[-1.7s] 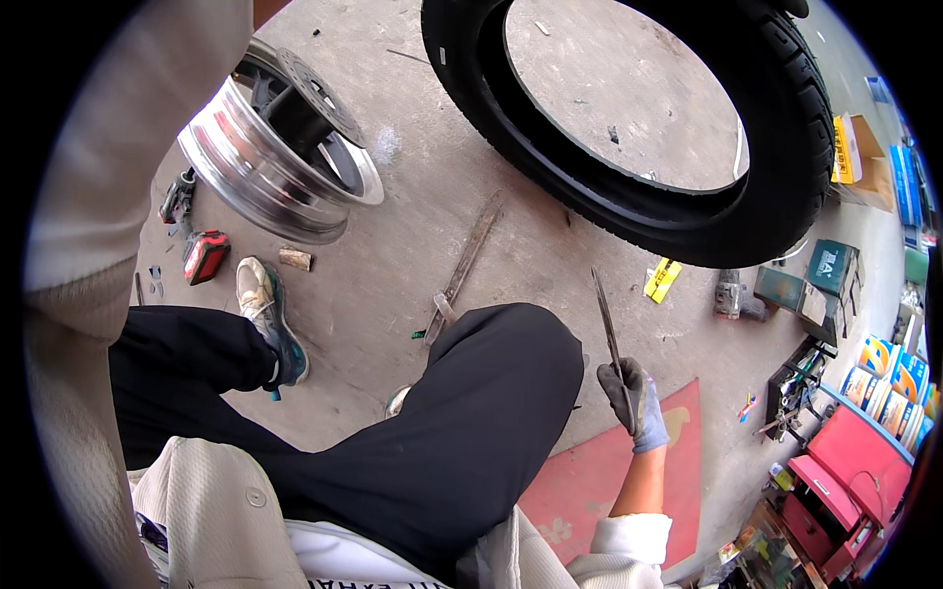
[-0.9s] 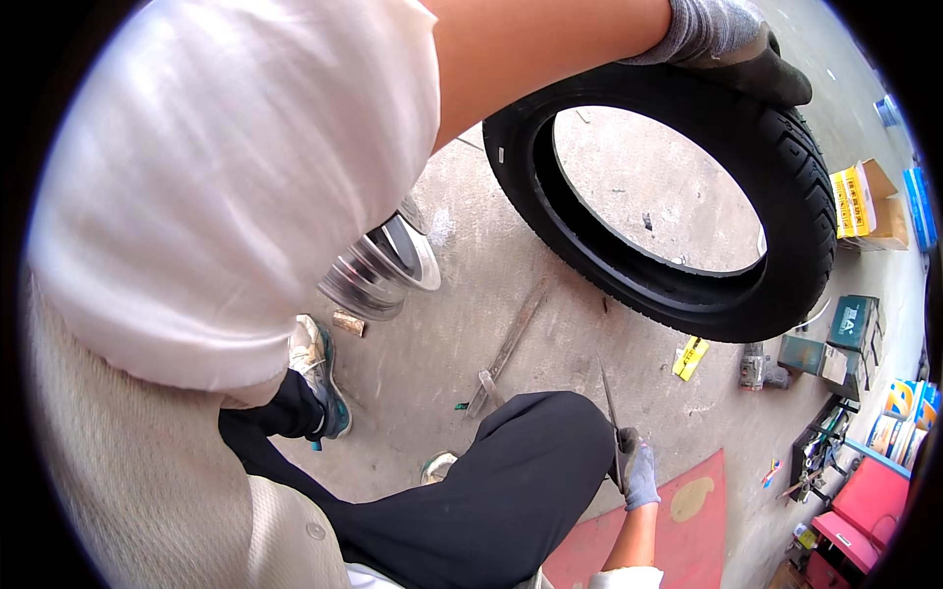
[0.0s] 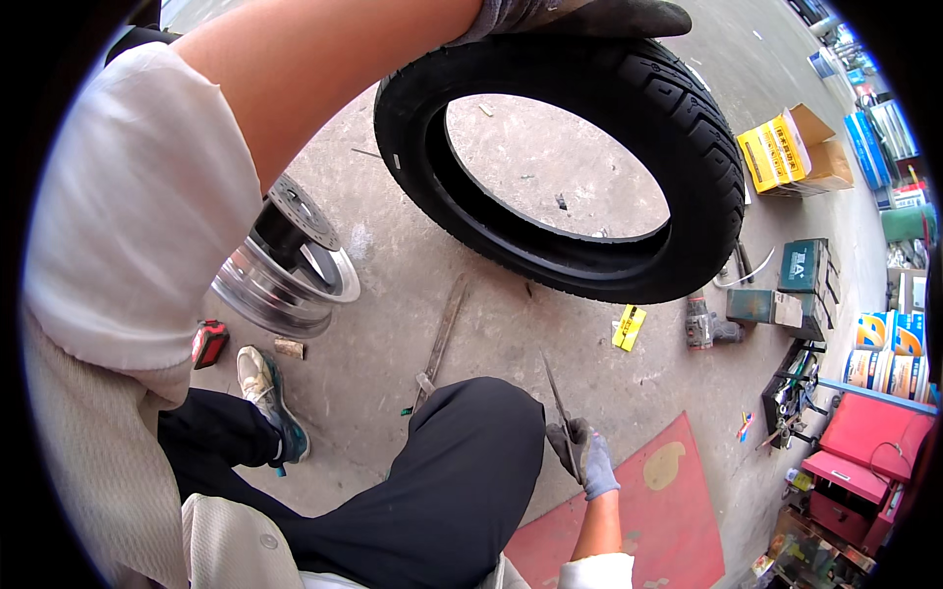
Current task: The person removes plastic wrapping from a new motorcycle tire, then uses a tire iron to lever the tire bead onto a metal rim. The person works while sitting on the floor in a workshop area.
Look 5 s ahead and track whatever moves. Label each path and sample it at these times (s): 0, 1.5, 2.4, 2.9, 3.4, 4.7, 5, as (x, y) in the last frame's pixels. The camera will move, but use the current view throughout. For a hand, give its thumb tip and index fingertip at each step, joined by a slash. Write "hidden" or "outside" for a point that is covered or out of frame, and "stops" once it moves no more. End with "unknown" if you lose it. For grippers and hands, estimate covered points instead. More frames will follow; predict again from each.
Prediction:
black motorcycle tire: (560, 169) (564, 167) (557, 176) (566, 186) (598, 245) (568, 212) (592, 217)
large metal scissors: (561, 417) (670, 353) (696, 375) (730, 387) (779, 306) (799, 355) (796, 331)
left hand: (661, 21)/(619, 36) (687, 16)/(616, 30) (709, 30)/(625, 38) (742, 64)/(655, 65) (774, 203)/(699, 160) (548, 238)/(559, 244) (500, 264)/(490, 261)
right hand: (550, 429)/(565, 434) (657, 399)/(654, 405) (681, 412)/(696, 416) (705, 402)/(703, 416) (706, 348)/(738, 311) (725, 355)/(759, 339) (743, 326)/(755, 326)

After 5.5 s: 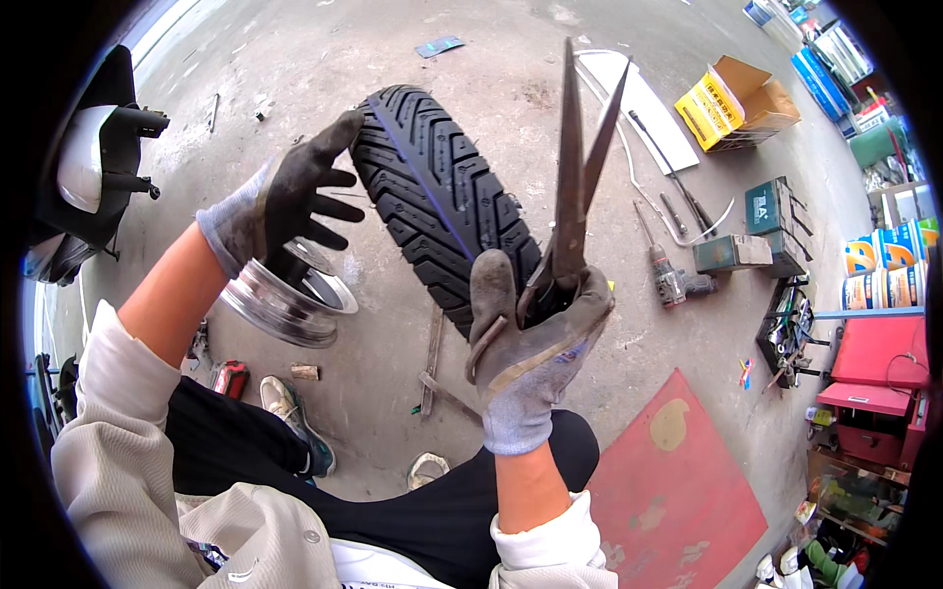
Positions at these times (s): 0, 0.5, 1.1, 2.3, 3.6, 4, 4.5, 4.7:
black motorcycle tire: (449, 206) (376, 263) (373, 272) (370, 262) (361, 264) (370, 265) stops
large metal scissors: (567, 221) (602, 342) (547, 338) (403, 424) (540, 332) (440, 329) (398, 288) (394, 284)
left hand: (357, 116)/(353, 141) (254, 214)/(268, 198) (289, 288)/(254, 219) (242, 212)/(291, 212) (239, 248)/(282, 239) (249, 247)/(285, 233) (244, 257)/(280, 240) (243, 258)/(279, 242)
right hand: (483, 262)/(569, 267) (579, 339)/(590, 341) (534, 356)/(555, 349) (416, 493)/(431, 440) (493, 391)/(501, 360) (443, 376)/(459, 335) (404, 350)/(417, 313) (397, 349)/(418, 301)

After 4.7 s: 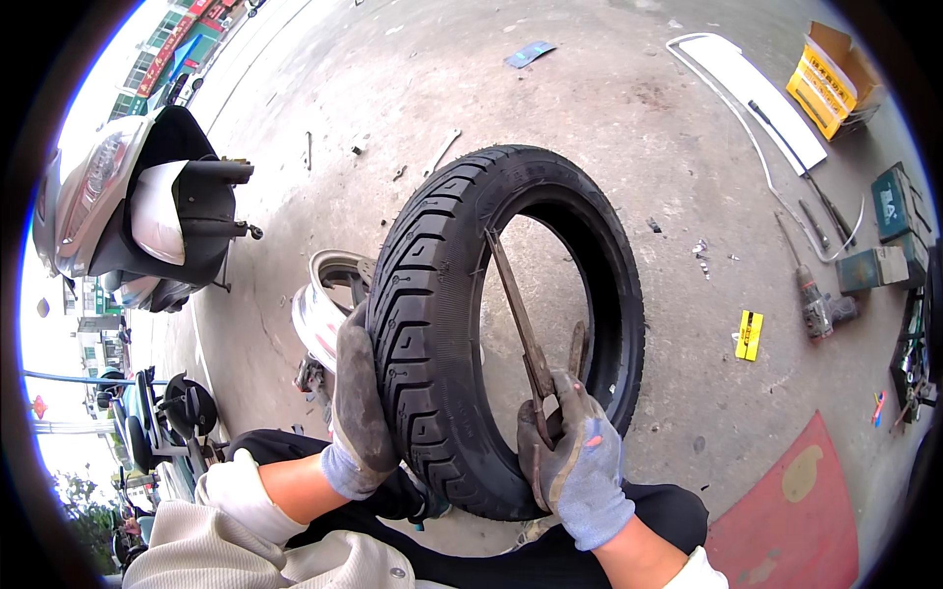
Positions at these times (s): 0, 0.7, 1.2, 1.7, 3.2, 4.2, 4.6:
large metal scissors: (530, 350) (527, 345) (540, 337) (611, 318) (690, 392) (630, 519) (621, 513)
left hand: (349, 334)/(392, 307) (350, 330)/(388, 304) (354, 328)/(398, 307) (332, 329)/(397, 310) (386, 347)/(334, 283) (340, 274)/(355, 231) (327, 247)/(386, 234)
right hand: (533, 423)/(558, 370) (527, 427)/(558, 368) (550, 398)/(574, 353) (587, 352)/(605, 328) (681, 428)/(696, 423) (643, 557)/(656, 537) (637, 548)/(660, 522)

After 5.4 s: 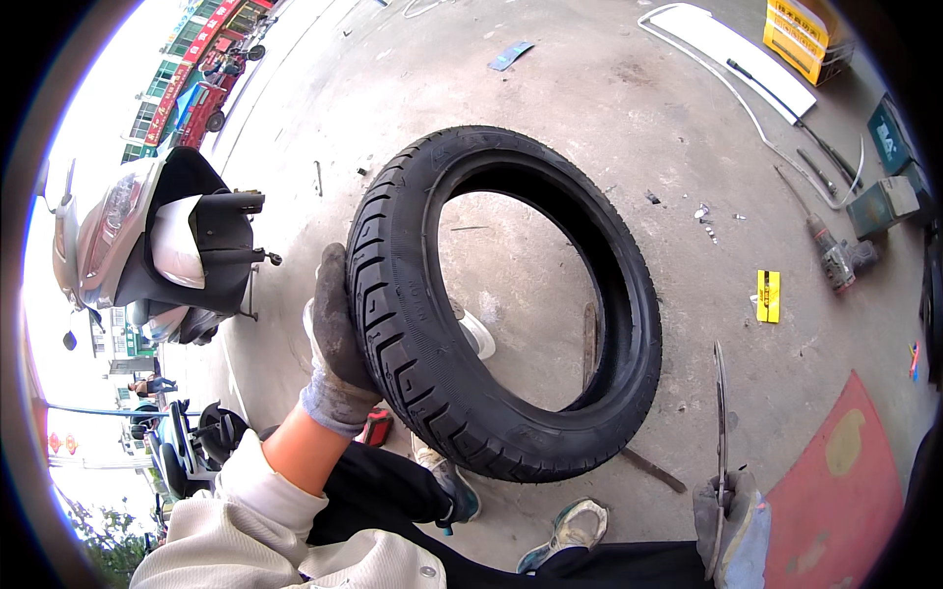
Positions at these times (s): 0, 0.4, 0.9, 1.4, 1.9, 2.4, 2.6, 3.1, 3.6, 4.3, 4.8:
black motorcycle tire: (504, 303) (500, 301) (502, 302) (502, 297) (510, 296) (583, 203) (634, 175) (655, 198) (645, 230) (618, 214) (611, 213)
large metal scissors: (722, 456) (793, 429) (773, 402) (859, 386) (810, 410) stops
silver wheel rim with brake disc: (471, 331) (471, 331) (471, 331) (471, 331) (471, 331) (471, 331) (471, 331) (471, 331) (390, 322) (448, 365) (479, 361)
left hand: (330, 254)/(378, 245) (321, 270)/(346, 235) (376, 305)/(341, 246) (334, 262)/(399, 253) (340, 264)/(404, 249) (378, 204)/(427, 221) (263, 293)/(286, 285) (319, 313)/(302, 285) (374, 325)/(382, 275) (442, 311)/(481, 295) (489, 293)/(525, 286)
right hand: (705, 492)/(714, 480) (785, 421)/(778, 421) (768, 407)/(763, 407) (856, 391)/(864, 405) (554, 457)/(619, 353) (609, 168)/(645, 50) (660, 74)/(674, 17) (713, 61)/(743, 60) (741, 176)/(774, 132) (685, 94)/(731, 74) (668, 108)/(731, 70)

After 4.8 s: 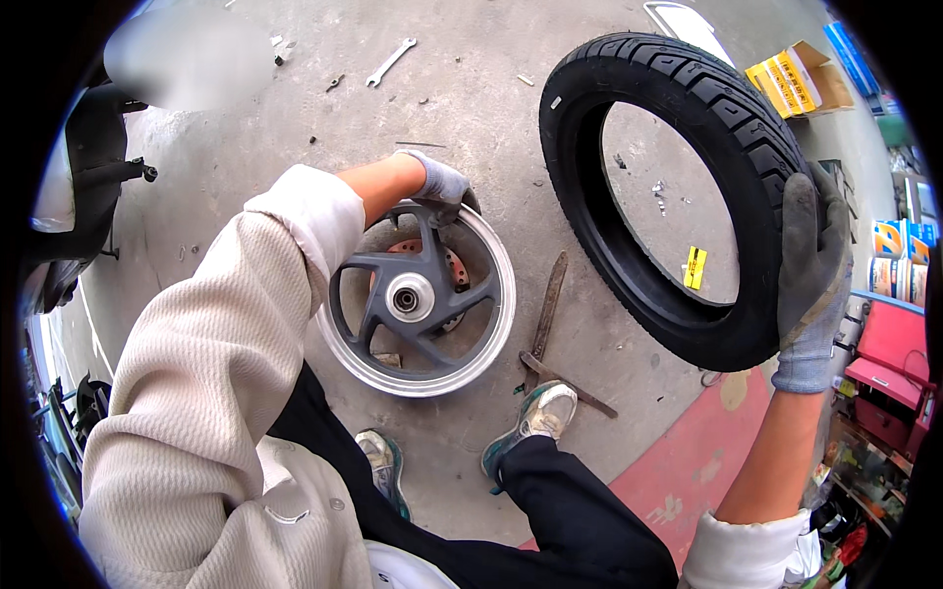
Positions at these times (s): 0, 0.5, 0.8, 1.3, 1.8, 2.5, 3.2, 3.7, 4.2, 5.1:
black motorcycle tire: (675, 200) (633, 209) (436, 157) (424, 287) (432, 290) (409, 295) (417, 297) (410, 297) (416, 300) (418, 308)
narrow steel tire iron: (569, 386) (569, 386) (569, 386) (569, 386) hidden hidden hidden (591, 369) hidden hidden
left hand: (439, 223)/(471, 218) (376, 235)/(378, 224) (289, 228)/(299, 219) (303, 235)/(311, 224) (298, 235)/(316, 233) (300, 236)/(323, 229) (293, 233)/(319, 225) (302, 204)/(318, 210) (314, 212)/(322, 238) (357, 216)/(336, 203)
right hand: (788, 183)/(809, 168) (665, 245)/(747, 125) unknown

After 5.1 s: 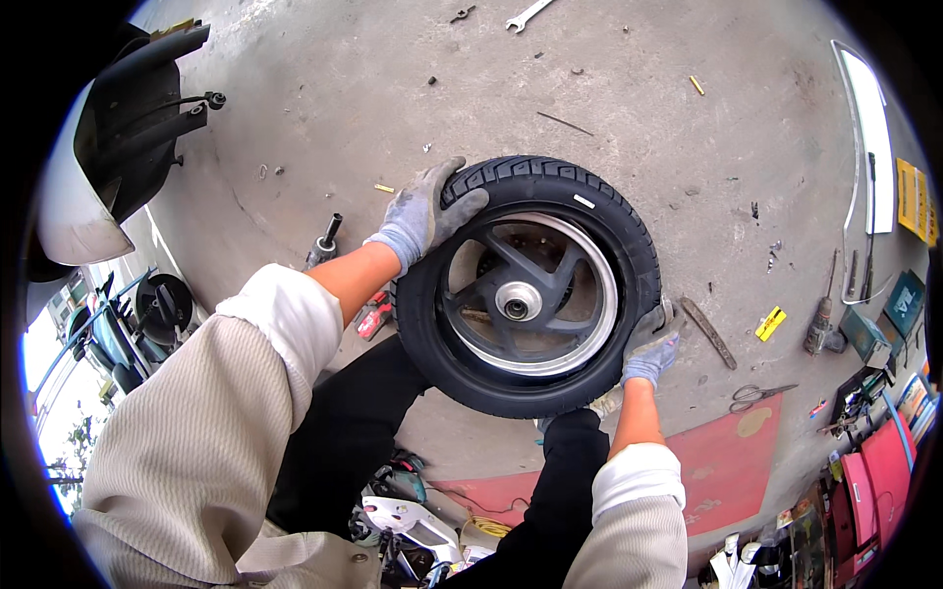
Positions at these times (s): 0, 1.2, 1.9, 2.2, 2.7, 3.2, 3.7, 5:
narrow steel tire iron: hidden (501, 357) (460, 317) (419, 303) (445, 315) (500, 266) (468, 338) (392, 321)
left hand: (484, 195)/(455, 159) (487, 190)/(478, 174) (490, 193)/(476, 179) (479, 192)/(474, 180) (467, 192)/(457, 186) (470, 193)/(463, 192) (433, 228)/(446, 223) (438, 234)/(441, 201)
right hand: (657, 306)/(670, 306) (508, 376)/(505, 353) (471, 324)/(464, 300) (431, 309)/(410, 318) (451, 327)/(447, 311) (551, 279)/(541, 279) (500, 350)/(493, 338) (349, 346)/(378, 328)

